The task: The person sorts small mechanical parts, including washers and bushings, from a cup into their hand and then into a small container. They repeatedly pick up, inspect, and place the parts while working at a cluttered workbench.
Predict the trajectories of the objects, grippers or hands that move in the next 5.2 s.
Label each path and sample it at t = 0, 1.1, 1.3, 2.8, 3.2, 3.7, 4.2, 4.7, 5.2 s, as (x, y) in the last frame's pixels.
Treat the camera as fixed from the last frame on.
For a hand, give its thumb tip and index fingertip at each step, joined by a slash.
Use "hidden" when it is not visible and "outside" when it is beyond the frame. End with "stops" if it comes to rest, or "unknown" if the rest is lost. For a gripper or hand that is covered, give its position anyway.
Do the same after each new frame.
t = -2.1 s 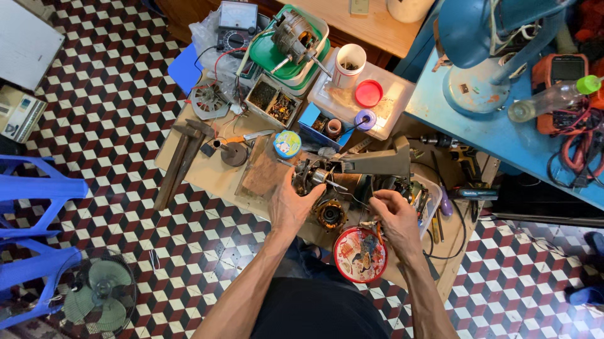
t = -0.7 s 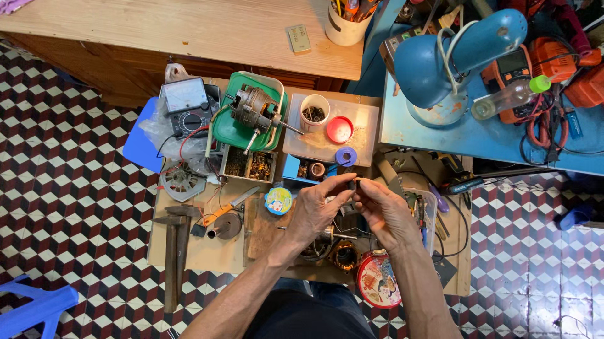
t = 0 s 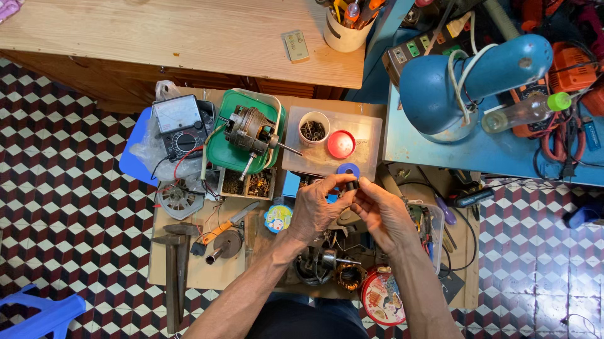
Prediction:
small black bushing: (351, 186) (359, 169) (360, 168) (369, 176) (356, 194) (302, 245) (292, 267) (296, 270) (302, 270)
small dark spacer ring: hidden hidden hidden hidden (381, 195) (375, 266) (360, 271) (365, 270) (364, 266)
left hand: (355, 194)/(352, 178) (359, 179)/(359, 162) (359, 179)/(359, 160) (365, 185)/(369, 166) (357, 203)/(356, 186) (289, 249)/(302, 242) (282, 269)/(304, 265) (286, 275)/(297, 268) (293, 282)/(294, 269)
right hand: (367, 183)/(358, 183) (372, 171)/(364, 171) (374, 171)/(366, 171) (383, 180)/(371, 177) (383, 204)/(380, 196) (377, 274)/(378, 263) (370, 276)/(363, 266) (369, 275)/(372, 266) (374, 274)/(368, 262)

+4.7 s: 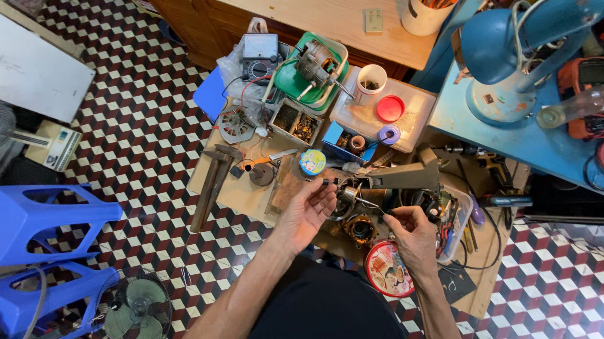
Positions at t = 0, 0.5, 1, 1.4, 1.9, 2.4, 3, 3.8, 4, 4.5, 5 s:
left hand: (317, 182)/(326, 183) (321, 188)/(323, 183) (316, 179)/(319, 176) (313, 180)/(320, 180) (329, 201)/(328, 183) (331, 203)/(336, 185) (325, 195)/(331, 187) (350, 204)/(338, 182) (349, 205)/(338, 185) stops
right hand: (387, 217)/(392, 213) (393, 216)/(390, 208) (397, 217)/(400, 210) (392, 219)/(389, 214) (382, 211)/(381, 209) (370, 204)/(368, 204) (376, 203)/(369, 202) (374, 201)/(364, 213) (374, 202)/(364, 213) stops

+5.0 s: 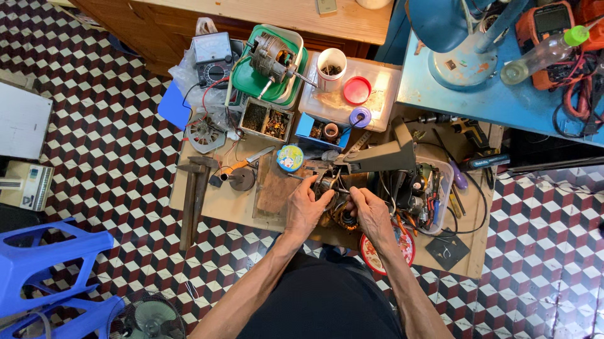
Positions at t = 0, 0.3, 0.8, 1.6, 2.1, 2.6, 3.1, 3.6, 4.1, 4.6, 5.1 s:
metal rotor with shaft: (327, 184) (327, 185) (327, 185) (320, 199) (333, 202) (327, 197) stops
small black bushing: hidden hidden hidden hidden hidden hidden (343, 138) (339, 115) (343, 113) (345, 114) (340, 115)
left hand: (332, 193)/(317, 179) (331, 195)/(318, 179) (330, 194)/(318, 179) (314, 197)/(301, 188) (340, 178)/(351, 173) (340, 146)/(348, 155) (334, 133)/(339, 139) (330, 110)/(340, 112) (335, 109)/(341, 113) (336, 107)/(345, 111) (334, 121)/(338, 115)
right hand: (354, 190)/(346, 199) (340, 196)/(344, 188) (338, 193)/(343, 187) (334, 206)/(339, 205) (339, 216)/(345, 207) (401, 190)/(386, 182) (410, 155)/(380, 140) (402, 120)/(371, 112) (399, 106)/(370, 99) (399, 107)/(369, 103) (402, 120)/(373, 115)

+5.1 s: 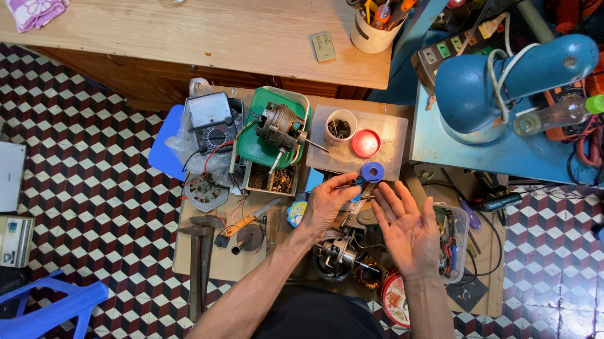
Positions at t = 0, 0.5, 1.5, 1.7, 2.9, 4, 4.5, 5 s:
white plastic cup with red stripes: (341, 126) (341, 126) (341, 126) (341, 126) (414, 213) (376, 192) (377, 187) (373, 196)
small black bushing: (359, 181) (329, 190) (365, 203) hidden hidden hidden hidden hidden
left hand: (354, 190)/(356, 178) (334, 197)/(330, 187) (374, 220)/(373, 201) (372, 198)/(368, 169) (423, 239)/(430, 190) (365, 172)/(364, 159) (363, 176)/(366, 174) (361, 184)/(369, 183)
right hand: (433, 197)/(395, 182) (407, 198)/(371, 187) (380, 211)/(375, 200) (397, 214)/(391, 205) (449, 248)/(425, 251) (399, 207)/(385, 202) (456, 199)/(432, 197) (505, 164)/(504, 163)

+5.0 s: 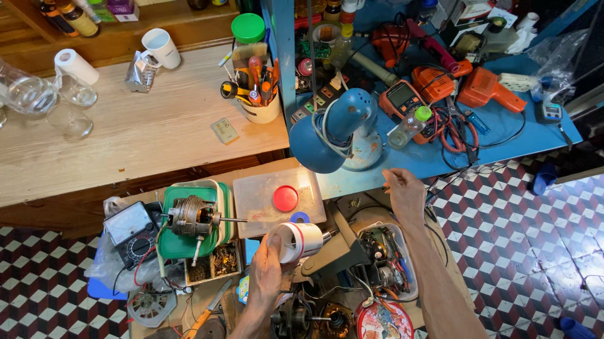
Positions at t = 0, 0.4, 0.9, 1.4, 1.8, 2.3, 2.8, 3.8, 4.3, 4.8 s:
white plastic cup with red stripes: (296, 241) (294, 240) (315, 232) (317, 247) (308, 254) (307, 257) (310, 260) (310, 261) (306, 257) (310, 255)
handful of washers and bushings: hidden hidden hidden hidden (299, 251) (295, 254) (303, 252) (296, 251) (283, 247) (268, 247)
left hand: (272, 236)/(285, 232) (271, 233)/(278, 231) (293, 226)/(302, 223) (285, 219)/(315, 213) (284, 221)/(315, 216) (281, 222)/(312, 217) (284, 227)/(308, 220) (278, 228)/(295, 223) (269, 230)/(281, 220) (259, 229)/(269, 219)
right hand: (387, 173)/(389, 173) (378, 168)/(386, 150) (328, 253)/(346, 208) (317, 271)/(322, 230) (312, 277)/(310, 236) (309, 279)/(309, 239) (310, 282)/(314, 240) (313, 285)/(314, 244) (297, 279)/(309, 241) (288, 275)/(314, 236)

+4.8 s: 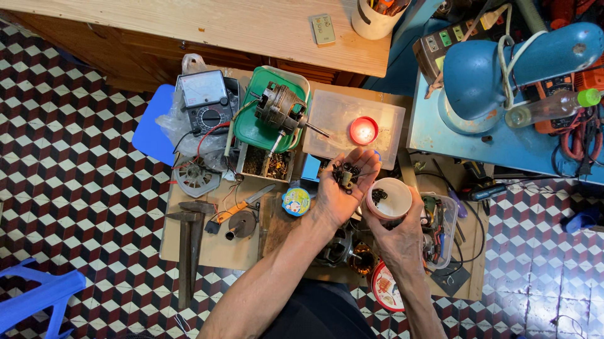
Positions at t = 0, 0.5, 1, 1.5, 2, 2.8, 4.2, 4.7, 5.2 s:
white plastic cup with red stripes: (389, 201) (370, 122) (337, 106) stops
handful of washers and bushings: (345, 176) (294, 176) (303, 169) (343, 180) (348, 180) (345, 182) (346, 186) (348, 187) (353, 190)
left hand: (342, 155)/(359, 150) (286, 153)/(304, 147) (295, 147)/(317, 142) (342, 156)/(365, 157) (349, 157)/(371, 159) (347, 158)/(367, 159) (348, 162)/(370, 164) (350, 165)/(371, 166) (354, 168)/(372, 169)
right hand: (365, 211)/(407, 185) (348, 134)/(388, 101) (340, 121)/(359, 86) (365, 187)/(363, 172) (383, 175)/(375, 174) (388, 174)/(380, 174) (377, 182)/(372, 177) (365, 189)/(366, 182) (373, 186)/(370, 184)

